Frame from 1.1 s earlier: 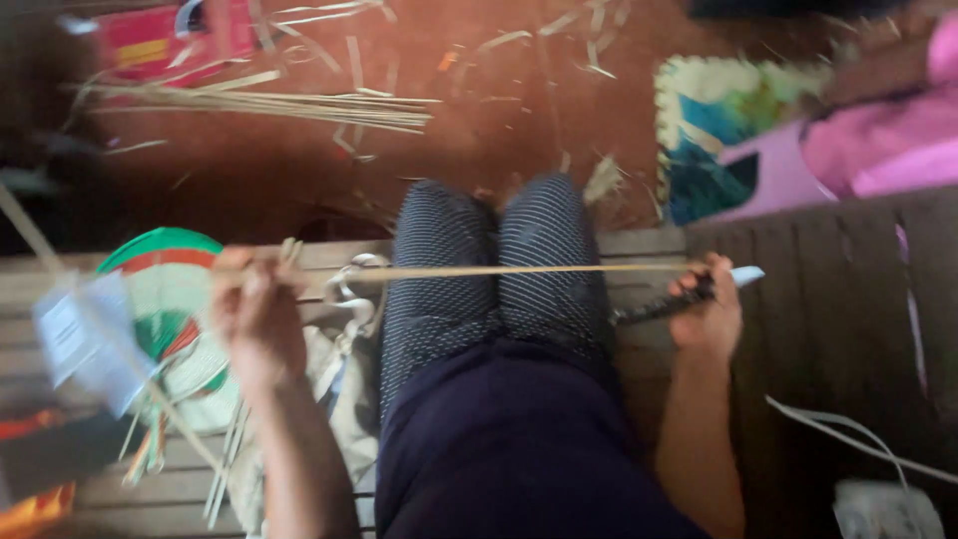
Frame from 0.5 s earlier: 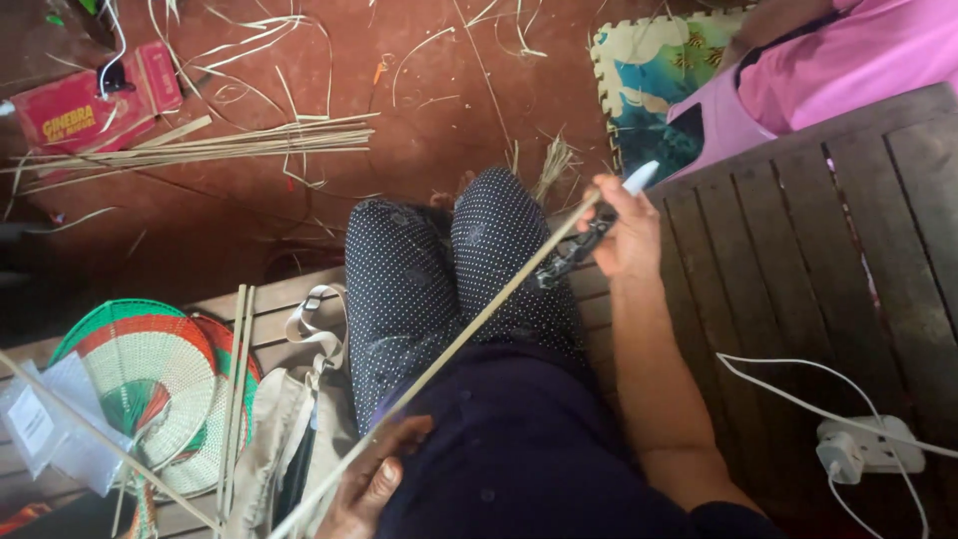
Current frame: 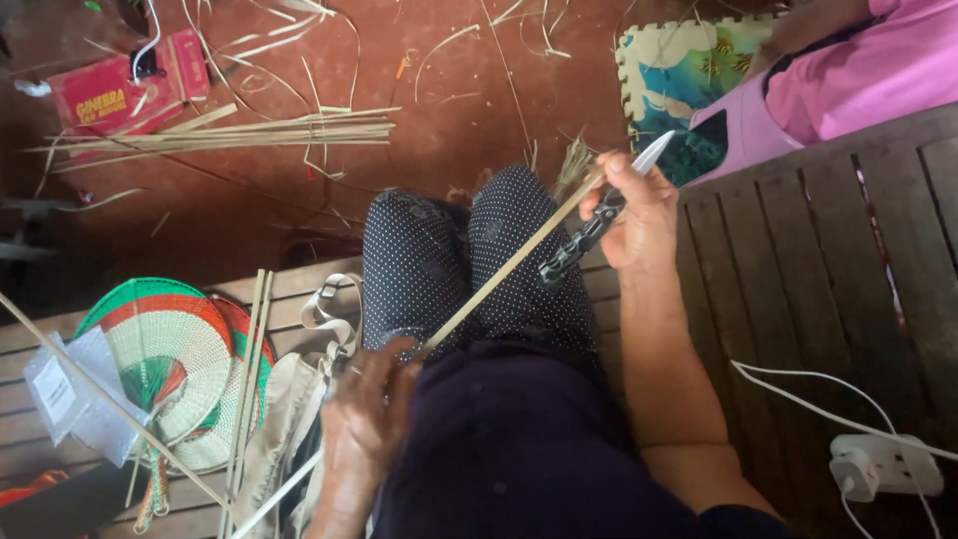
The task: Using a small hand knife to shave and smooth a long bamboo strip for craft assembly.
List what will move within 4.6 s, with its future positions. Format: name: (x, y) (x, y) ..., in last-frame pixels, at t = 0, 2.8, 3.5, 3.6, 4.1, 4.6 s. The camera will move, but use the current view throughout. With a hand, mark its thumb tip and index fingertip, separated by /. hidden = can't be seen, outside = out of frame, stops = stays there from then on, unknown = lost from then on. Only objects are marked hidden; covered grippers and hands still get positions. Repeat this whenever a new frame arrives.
long bamboo strip: (427, 347) (415, 472) (467, 288) (461, 295) (463, 296) (478, 310)
small black-handled knife: (605, 213) (599, 197) (584, 254) (604, 266) (652, 318) (601, 304)
left hand: (413, 366)/(410, 340) (425, 401)/(434, 357) (461, 327)/(467, 300) (458, 305)/(468, 292) (465, 297)/(481, 287) (484, 316)/(490, 304)
right hand: (610, 164)/(601, 166) (574, 135)/(581, 137) (571, 205)/(561, 221) (594, 220)/(581, 239) (644, 300)/(646, 322) (595, 290)/(588, 314)

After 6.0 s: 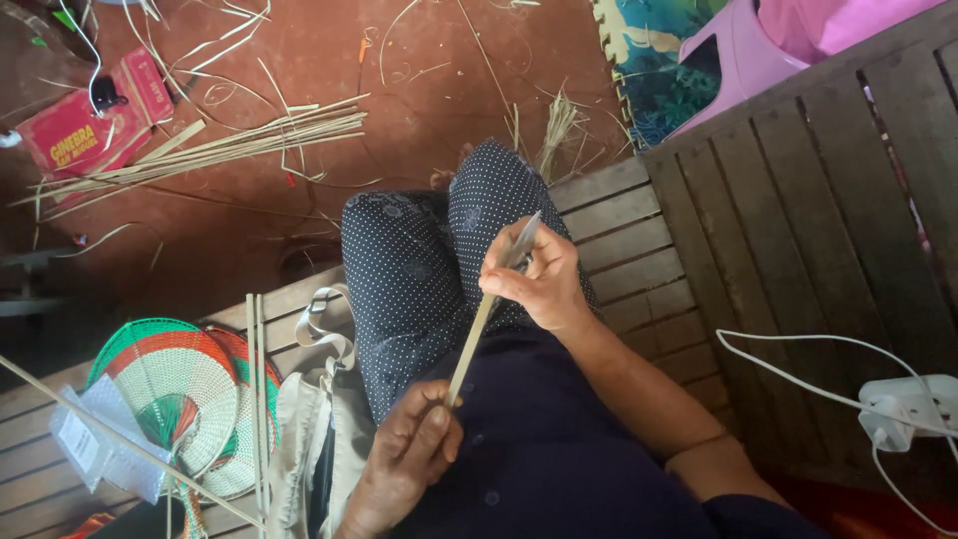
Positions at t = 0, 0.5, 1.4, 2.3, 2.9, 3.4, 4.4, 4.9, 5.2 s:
long bamboo strip: (451, 398) (453, 400) (450, 419) (445, 418) (453, 404) (452, 403) (451, 394) (456, 386) (452, 378)
small black-handled knife: (516, 255) (518, 254) (517, 272) (503, 271) (518, 250) (510, 254) (510, 263) (508, 259) (493, 265)
left hand: (446, 411)/(460, 404) (446, 416)/(459, 413) (444, 436)/(461, 434) (440, 436)/(455, 431) (449, 420)/(463, 415) (451, 417)/(462, 412) (447, 400)/(464, 365) (456, 386)/(468, 355) (455, 375)/(463, 342)
right hand: (479, 276)/(496, 262) (483, 281)/(506, 263) (482, 297)/(503, 291) (462, 297)/(489, 287) (480, 271)/(498, 261) (474, 261)/(497, 271) (515, 237)/(495, 257) (512, 245)/(495, 270) (494, 263)/(479, 283)

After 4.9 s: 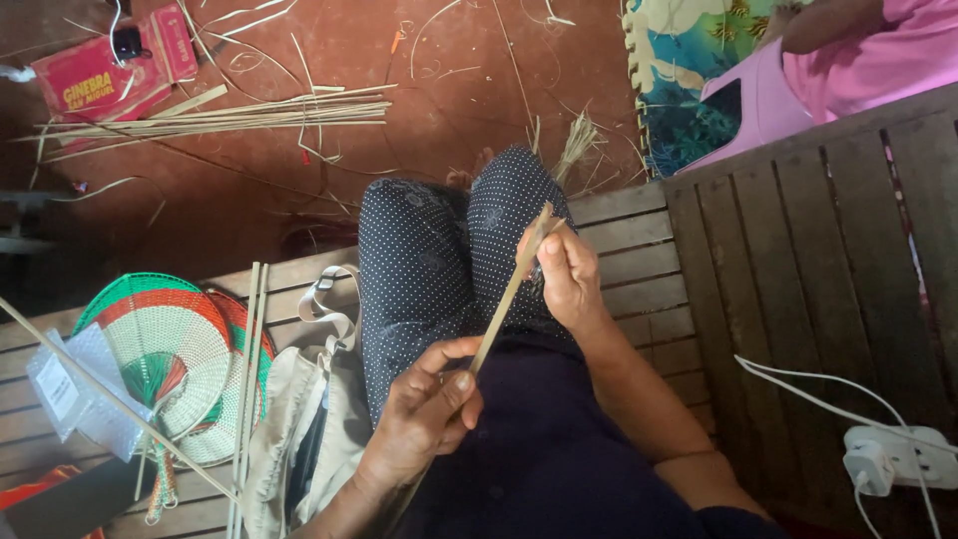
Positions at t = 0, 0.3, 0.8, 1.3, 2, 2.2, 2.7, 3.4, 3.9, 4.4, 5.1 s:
long bamboo strip: (472, 374) (469, 366) (460, 361) (473, 359) (475, 350) (474, 353) (475, 349) (462, 343) (481, 321) (488, 314) (489, 318)
small black-handled knife: (540, 258) (525, 261) (530, 254) (535, 255) (523, 266) (533, 264) (519, 264) (494, 310) (523, 259) (522, 257) (518, 272)
left hand: (470, 375)/(484, 347) (471, 364)/(481, 334) (545, 180)/(556, 182) (553, 147)/(557, 163) (549, 156)/(549, 172) (553, 165)/(562, 189) (538, 157)/(543, 177) (516, 139)/(538, 171) (535, 161)/(548, 173) (536, 156)/(547, 171) (535, 166)/(543, 181)
right hand: (549, 243)/(523, 267) (529, 258)/(506, 278) (533, 229)/(521, 247) (544, 227)/(523, 250) (534, 240)/(519, 270) (535, 237)/(524, 266) (535, 242)/(514, 266) (485, 291)/(494, 319) (528, 248)/(517, 242) (532, 245)/(516, 243) (526, 255)/(503, 261)

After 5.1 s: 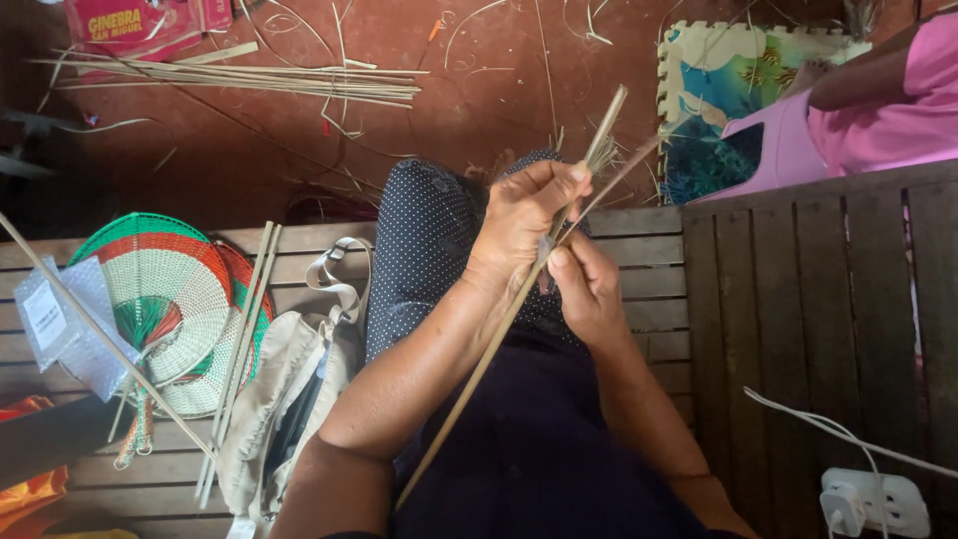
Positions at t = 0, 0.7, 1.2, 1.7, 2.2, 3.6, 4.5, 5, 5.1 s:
long bamboo strip: (515, 307) (508, 303) (508, 293) (516, 291) (515, 283) (500, 295) (543, 254) stops
small black-handled knife: (548, 268) (539, 265) (547, 252) (554, 250) (548, 251) (525, 281) (584, 228) (563, 249) (559, 250)
left hand: (592, 165)/(593, 182) (573, 161)/(575, 178) (573, 152)/(572, 164) (593, 159)/(588, 168) (594, 150)/(589, 163) (557, 167)/(559, 178) (626, 135)/(624, 146) (608, 130)/(608, 139) (602, 131)/(603, 140)
right hand: (560, 253)/(533, 255) (547, 249)/(530, 265) (539, 266)/(536, 254) (522, 268)/(536, 258) (524, 261)/(528, 253) (529, 277)/(510, 263) (590, 215)/(567, 211) (571, 234)/(552, 229) (568, 236)/(552, 234)

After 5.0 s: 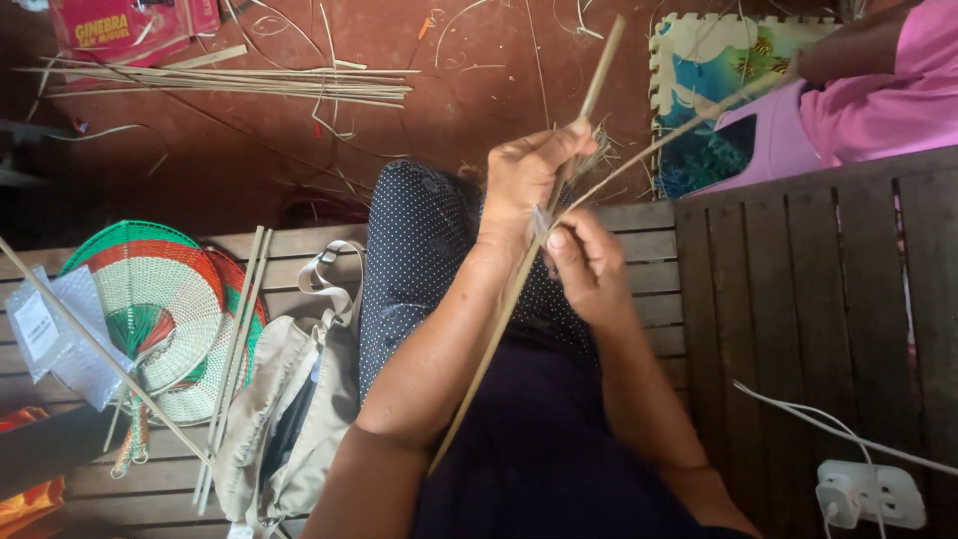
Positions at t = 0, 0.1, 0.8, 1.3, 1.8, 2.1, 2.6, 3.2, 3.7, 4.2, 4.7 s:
long bamboo strip: (531, 252) (529, 250) (533, 243) (554, 226) (528, 235) (506, 231) (499, 215) (450, 257) (435, 333) (426, 301) (414, 260)
small black-handled knife: (549, 247) (545, 249) (545, 254) (586, 206) (545, 251) (512, 298) (507, 326) (573, 267) (589, 262) (592, 273) (585, 286)
left hand: (589, 126)/(591, 135) (584, 128)/(586, 136) (577, 148)/(591, 168) (605, 123)/(606, 136) (585, 126)/(586, 133) (555, 125)/(554, 133) (539, 131)/(541, 149) (488, 187)/(493, 180) (505, 169)/(516, 175) unknown
right hand: (556, 232)/(538, 228) (554, 234)/(538, 233) (546, 240)/(531, 244) (599, 195)/(581, 186) (548, 242)/(534, 243) (505, 288)/(497, 295) (492, 317)/(486, 322) (569, 232)/(566, 223) (603, 230)/(579, 240) (587, 241)/(577, 219) (587, 266)/(582, 280)

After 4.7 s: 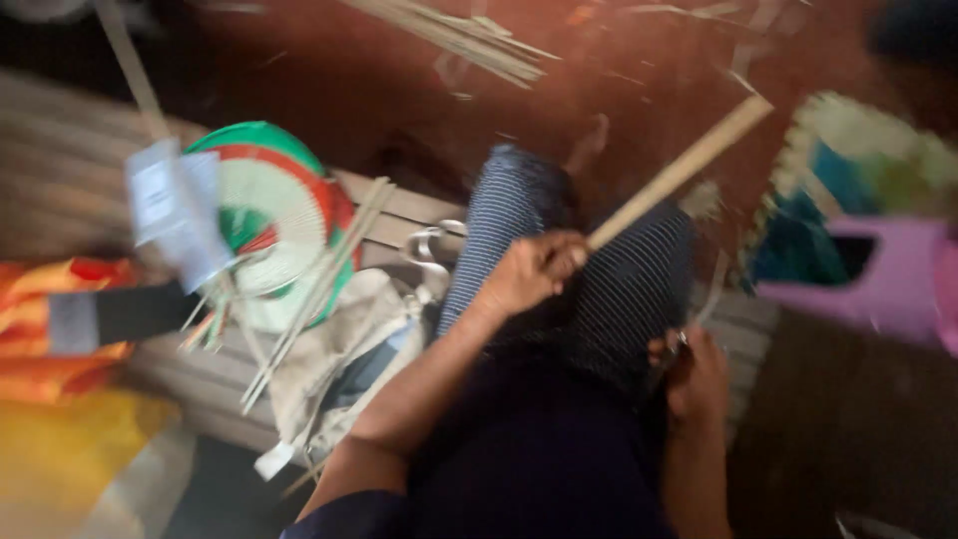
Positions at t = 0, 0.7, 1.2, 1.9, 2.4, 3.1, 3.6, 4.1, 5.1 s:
long bamboo strip: (554, 269) (520, 224) (525, 197) (576, 174) (600, 135) (590, 154) (593, 167) (580, 154) (635, 150)
small black-handled knife: (681, 341) (699, 158) (681, 177) (764, 193) (648, 177) (627, 181) (721, 102) (744, 65) (709, 153)
left hand: (578, 255)/(588, 247) (514, 215)/(531, 229) (521, 200)/(526, 205) (569, 190)/(566, 193) (590, 150)/(590, 156) (568, 190)/(575, 195) (572, 194)/(581, 196) (560, 174)/(567, 180) (599, 171)/(617, 180)
right hand: (691, 324)/(681, 335) (688, 128)/(694, 146) (678, 144)/(674, 152) (789, 157)/(760, 160) (636, 143)/(614, 139) (615, 155)/(583, 145) (712, 71)/(697, 82) (748, 21)/(728, 18) (708, 119)/(663, 104)

